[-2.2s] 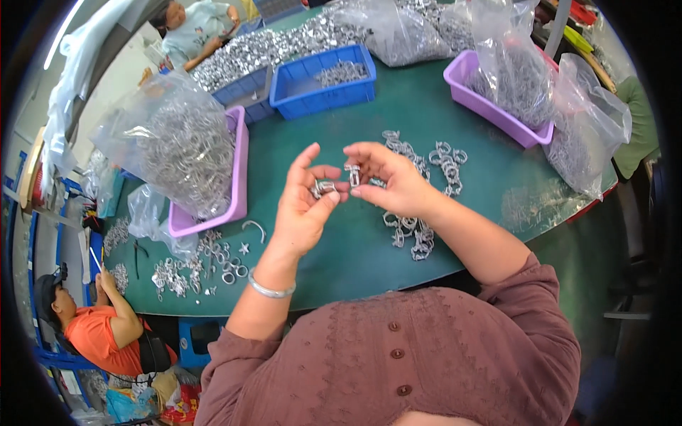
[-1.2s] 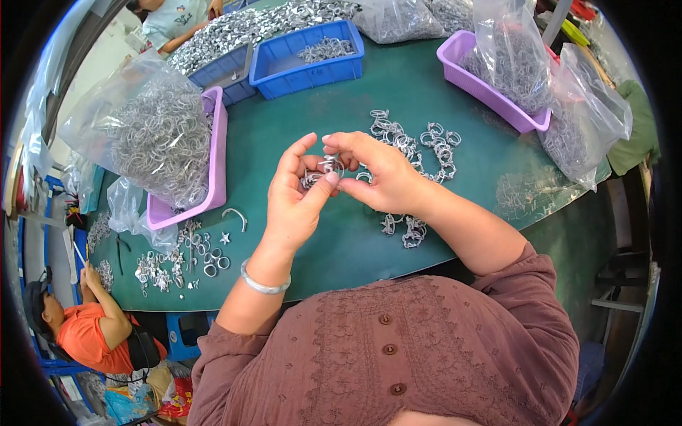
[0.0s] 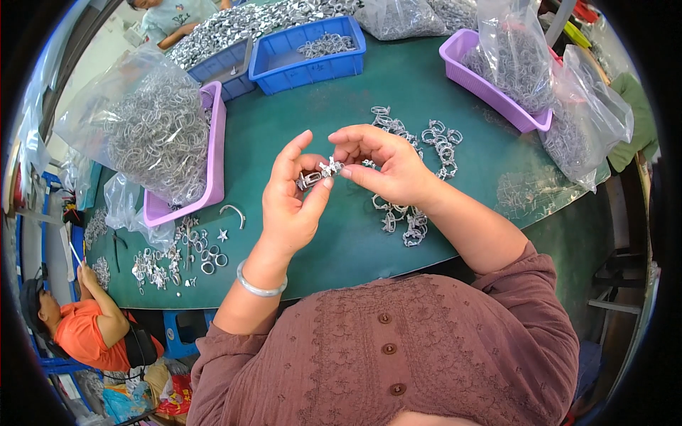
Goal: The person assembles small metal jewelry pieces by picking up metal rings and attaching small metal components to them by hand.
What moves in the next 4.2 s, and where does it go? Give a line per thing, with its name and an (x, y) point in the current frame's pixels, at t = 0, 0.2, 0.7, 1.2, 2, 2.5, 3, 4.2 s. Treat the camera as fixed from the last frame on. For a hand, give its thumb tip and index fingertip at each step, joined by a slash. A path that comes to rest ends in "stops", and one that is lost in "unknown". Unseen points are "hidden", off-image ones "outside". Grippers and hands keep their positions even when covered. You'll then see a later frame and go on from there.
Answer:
silver ring with star ornament: (330, 168) (330, 169) (332, 173) (333, 175) (335, 173) (273, 138) hidden hidden
left hand: (327, 182)/(308, 133) (325, 183)/(303, 132) (325, 183)/(295, 131) (325, 184)/(297, 134) (338, 189)/(306, 135) (269, 146)/(268, 113) (92, 65)/(91, 54) (348, 156)/(346, 142)
right hand: (346, 170)/(334, 140) (346, 172)/(332, 141) (347, 174)/(333, 143) (347, 174)/(331, 145) (347, 173)/(331, 144) (354, 167)/(340, 138) (350, 159)/(338, 137) (379, 152)/(367, 132)

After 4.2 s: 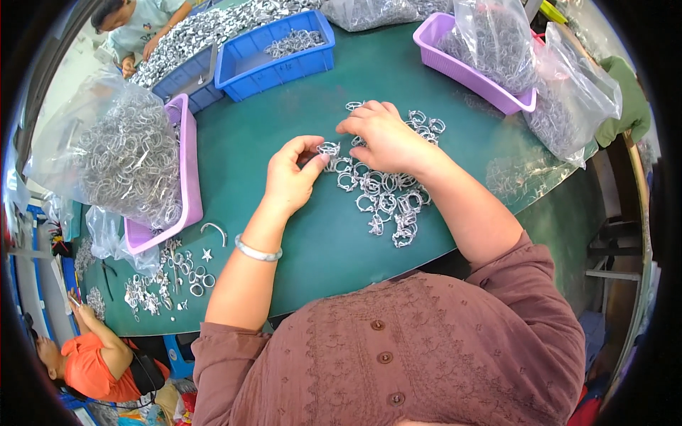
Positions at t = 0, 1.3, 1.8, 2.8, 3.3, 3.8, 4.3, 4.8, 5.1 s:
left hand: (327, 158)/(324, 143) (313, 160)/(321, 148) (308, 156)/(316, 146) (317, 164)/(308, 135) (315, 163)/(310, 143) (314, 162)/(310, 144) (318, 165)/(313, 142) (305, 159)/(312, 140) (296, 152)/(314, 144)
right hand: (359, 150)/(345, 130) (333, 157)/(331, 144) (333, 154)/(331, 143) (333, 161)/(327, 138) (333, 162)/(325, 139) (331, 160)/(325, 136) (334, 148)/(329, 137) unknown

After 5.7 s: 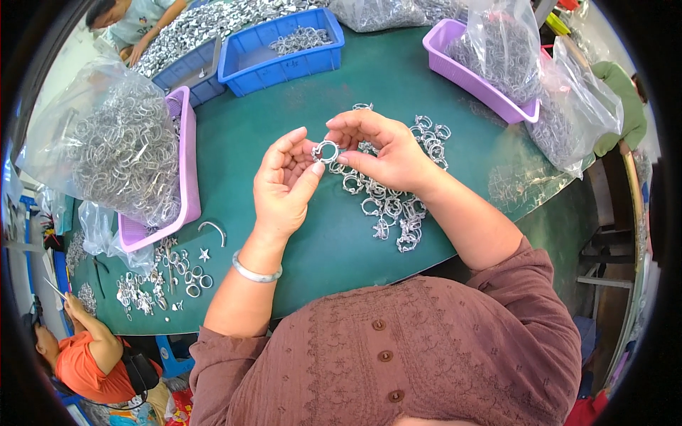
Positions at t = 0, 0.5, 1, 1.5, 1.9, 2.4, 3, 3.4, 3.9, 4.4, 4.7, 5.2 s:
silver ornamented ring: (326, 152) (313, 148) (310, 171) (308, 194) (315, 195) (312, 193) stops
silver ornamented ring: hidden (338, 165) (340, 165) (319, 152) (325, 157) (328, 153) (324, 155) (324, 154) (324, 154) (323, 155) (322, 155) (317, 153)
left hand: (320, 166)/(305, 130) (305, 158)/(297, 127) (314, 162)/(316, 152) (317, 160)/(320, 137) (322, 162)/(323, 132) (322, 161)/(326, 144) (305, 152)/(324, 149) (305, 151)/(324, 149) (319, 163)/(317, 135) (318, 163)/(317, 132) (315, 165)/(318, 134) (308, 161)/(322, 135)
right hand: (342, 158)/(332, 126) (346, 150)/(334, 119) (353, 163)/(344, 153) (339, 163)/(332, 134) (337, 167)/(331, 145) (335, 163)/(337, 144) (337, 168)/(329, 150) (339, 158)/(331, 141) (340, 162)/(333, 131) stops

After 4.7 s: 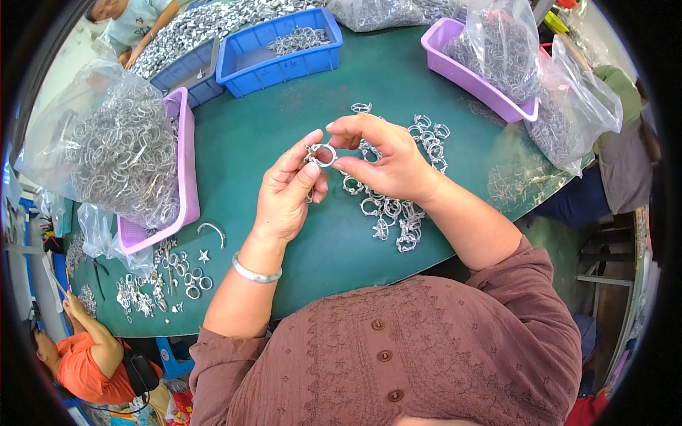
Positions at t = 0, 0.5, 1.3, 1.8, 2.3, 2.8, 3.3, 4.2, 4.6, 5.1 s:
silver ornamented ring: (310, 196) (309, 191) (296, 182) (294, 183) (299, 190) (305, 197) (301, 193) (295, 185) (293, 185) (308, 194)
silver ornamented ring: (321, 155) (316, 154) (303, 148) (302, 156) (295, 171) (308, 187) (311, 188) (298, 176) (296, 176) (313, 183)
silver ornamented ring: hidden hidden (347, 166) (345, 164) (330, 157) (326, 155) (323, 152) (318, 155) (320, 156) (321, 150)
left hand: (314, 166)/(317, 134) (307, 162)/(321, 136) (288, 148)/(312, 143) (288, 151)/(312, 142) (318, 162)/(320, 156) (312, 159)/(319, 160) (315, 163)/(319, 162) (331, 168)/(314, 145) (326, 168)/(314, 143) (308, 159)/(313, 130)
right hand: (339, 161)/(333, 130) (339, 163)/(330, 132) (355, 155)/(348, 142) (357, 165)/(347, 154) (339, 166)/(331, 141) (337, 161)/(326, 139) (338, 153)/(329, 144) (338, 162)/(332, 147) (337, 163)/(332, 135) (337, 159)/(336, 139)

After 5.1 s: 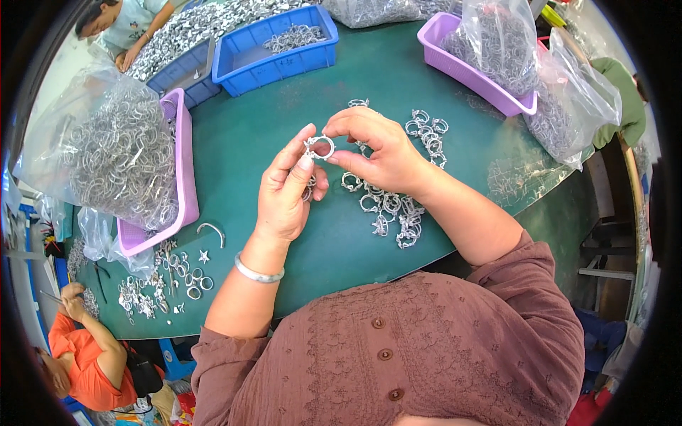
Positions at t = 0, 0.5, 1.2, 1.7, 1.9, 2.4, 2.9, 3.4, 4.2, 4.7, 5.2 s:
silver ornamented ring: hidden hidden hidden hidden hidden (327, 152) (316, 166) (317, 168) (317, 175) stops
left hand: (305, 156)/(310, 128) (303, 155)/(319, 135) (101, 47)/(107, 24) unknown
right hand: (335, 156)/(334, 136) (334, 158)/(335, 139) (356, 142)/(353, 127) (369, 128)/(359, 117) (373, 136)/(367, 129) (337, 145)/(329, 149) (328, 155)/(319, 165) (332, 161)/(324, 169) (328, 178)/(321, 168) (335, 182)/(321, 151) (334, 181)/(320, 147)

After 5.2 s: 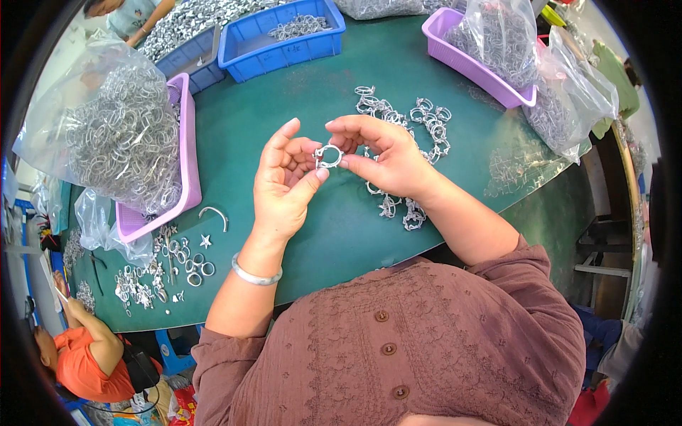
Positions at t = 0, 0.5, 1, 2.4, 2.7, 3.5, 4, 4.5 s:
silver ornamented ring: (328, 157) (324, 157) (301, 162) (312, 164) (316, 179) (315, 189) stops
silver ornamented ring: hidden (357, 162) (357, 163) (349, 134) (344, 141) (328, 152) (328, 154) (333, 155)
left hand: (324, 171)/(298, 122) (319, 168)/(296, 124) (287, 161)/(301, 137) (297, 164)/(310, 135) (310, 159)/(323, 146) (314, 158)/(328, 159) (309, 158)/(328, 159) (302, 150)/(329, 162)
right hand: (343, 161)/(330, 127) (363, 161)/(357, 141) (366, 171)/(363, 163) (357, 152)/(345, 124) (352, 156)/(345, 129) (349, 148)/(336, 140) (351, 144)/(337, 143) (347, 151)/(340, 145)

